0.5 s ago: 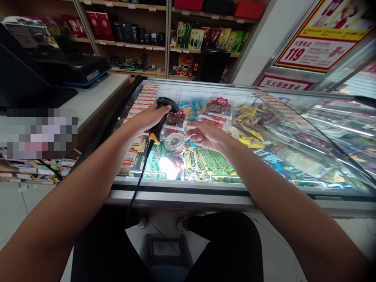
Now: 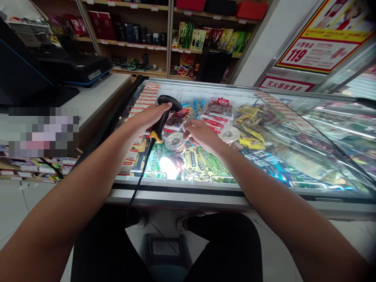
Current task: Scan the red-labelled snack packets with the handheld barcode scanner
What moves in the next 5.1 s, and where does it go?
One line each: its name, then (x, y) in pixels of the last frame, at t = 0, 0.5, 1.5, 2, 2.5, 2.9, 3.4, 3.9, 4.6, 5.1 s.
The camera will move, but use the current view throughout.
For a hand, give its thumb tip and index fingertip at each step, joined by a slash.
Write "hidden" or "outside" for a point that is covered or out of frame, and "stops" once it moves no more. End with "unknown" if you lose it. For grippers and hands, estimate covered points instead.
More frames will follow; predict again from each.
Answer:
black and yellow barcode scanner: (163, 115) (171, 109) (164, 114) (161, 116) (168, 118) (176, 120) hidden hidden (155, 114) (159, 111)
red-labelled snack packet: (177, 120) (198, 100) (192, 142) (192, 142) (192, 142) (192, 142) (192, 142) (192, 142) hidden hidden
red-labelled snack packet: hidden hidden hidden (169, 125) (188, 115) (202, 104) (202, 105) (184, 139) stops
left hand: (172, 103)/(169, 114) (178, 92)/(180, 109) unknown
right hand: (183, 126)/(185, 130) (204, 104)/(208, 111) (213, 117)/(211, 120) (181, 127)/(182, 131) (195, 112)/(196, 119) (203, 104)/(209, 113) (204, 105)/(208, 114) (205, 122)/(219, 134) (181, 126)/(178, 127) (177, 124)/(180, 128)

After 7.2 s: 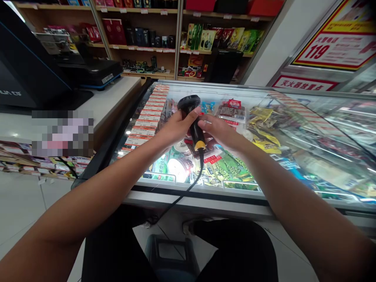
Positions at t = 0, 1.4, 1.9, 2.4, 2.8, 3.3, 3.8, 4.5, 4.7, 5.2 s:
black and yellow barcode scanner: (193, 120) (213, 131) (212, 133) (212, 131) (213, 129) (210, 136) (210, 137) (215, 131) (217, 129) (214, 130)
red-labelled snack packet: (195, 143) (195, 143) (195, 143) (195, 143) (194, 142) (167, 113) (163, 113) (155, 112) (152, 116) (149, 119)
red-labelled snack packet: hidden (165, 105) (164, 105) (153, 117) (148, 119) hidden hidden hidden hidden hidden
left hand: (203, 105)/(201, 117) (162, 106)/(163, 101) (161, 106)/(161, 100) (156, 119)/(152, 111) (190, 141)/(182, 136) (158, 100)/(157, 98) (155, 98)/(154, 97) (153, 93)/(149, 94) (150, 97)/(147, 94) (200, 144)/(184, 134)
right hand: (197, 120)/(196, 125) (202, 122)/(205, 128) (201, 124)/(205, 131) (202, 124)/(205, 128) (204, 122)/(207, 124) (199, 128)/(205, 133) (196, 130)/(203, 136) (203, 123)/(206, 129) (206, 120)/(209, 125) (203, 122)/(206, 131)

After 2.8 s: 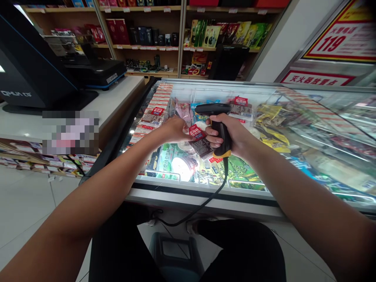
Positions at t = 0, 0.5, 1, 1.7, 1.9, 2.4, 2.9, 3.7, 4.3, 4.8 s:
black and yellow barcode scanner: (219, 127) (215, 134) (215, 135) (221, 129) (223, 127) (219, 128) (224, 124) (221, 133) (228, 125) (236, 117)
red-labelled snack packet: hidden (202, 143) (202, 143) (202, 143) (202, 143) (203, 142) (193, 122) (174, 105) (165, 106) (160, 110)
red-labelled snack packet: (199, 140) (171, 111) (167, 111) (158, 110) (156, 114) (153, 118) (153, 118) hidden hidden hidden
left hand: (194, 140)/(186, 134) (162, 98)/(160, 96) (159, 97)/(158, 95) (156, 92)/(152, 92) (154, 95)/(151, 93) (204, 143)/(188, 133) (189, 115)/(186, 109) (168, 99)/(164, 93) (160, 96)/(156, 91) (180, 115)/(178, 108)
right hand: (209, 119)/(212, 122) (204, 126)/(210, 131) (200, 128)/(208, 134) (208, 120)/(211, 127) (211, 117)/(214, 123) (208, 120)/(211, 129) (212, 116)/(213, 125) (207, 125)/(212, 135) (217, 116)/(217, 124) unknown

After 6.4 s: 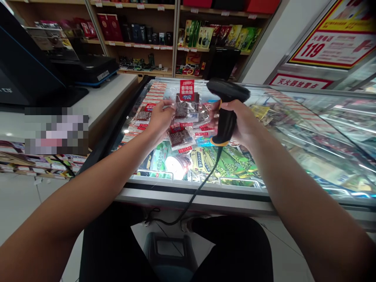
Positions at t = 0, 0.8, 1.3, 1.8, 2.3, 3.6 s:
black and yellow barcode scanner: (227, 110) (217, 125) (214, 127) (212, 128) (215, 127) (215, 136)
red-labelled snack packet: (187, 102) (174, 91) (153, 104) (142, 110) (142, 110) hidden
red-labelled snack packet: (181, 139) (181, 139) (181, 139) (181, 139) (181, 139) (154, 118)
red-labelled snack packet: (204, 118) (204, 118) (204, 118) (204, 118) (187, 119) (182, 116)
left hand: (175, 109)/(175, 105) (163, 101)/(163, 96) (148, 100)/(142, 92) (179, 132)/(171, 120) (178, 124)/(173, 119) (158, 94)/(157, 88)
right hand: (217, 106)/(214, 109) (206, 122)/(210, 123) (203, 122)/(206, 123) (200, 125)/(203, 126) (204, 124)/(205, 124) (200, 136)/(208, 138)

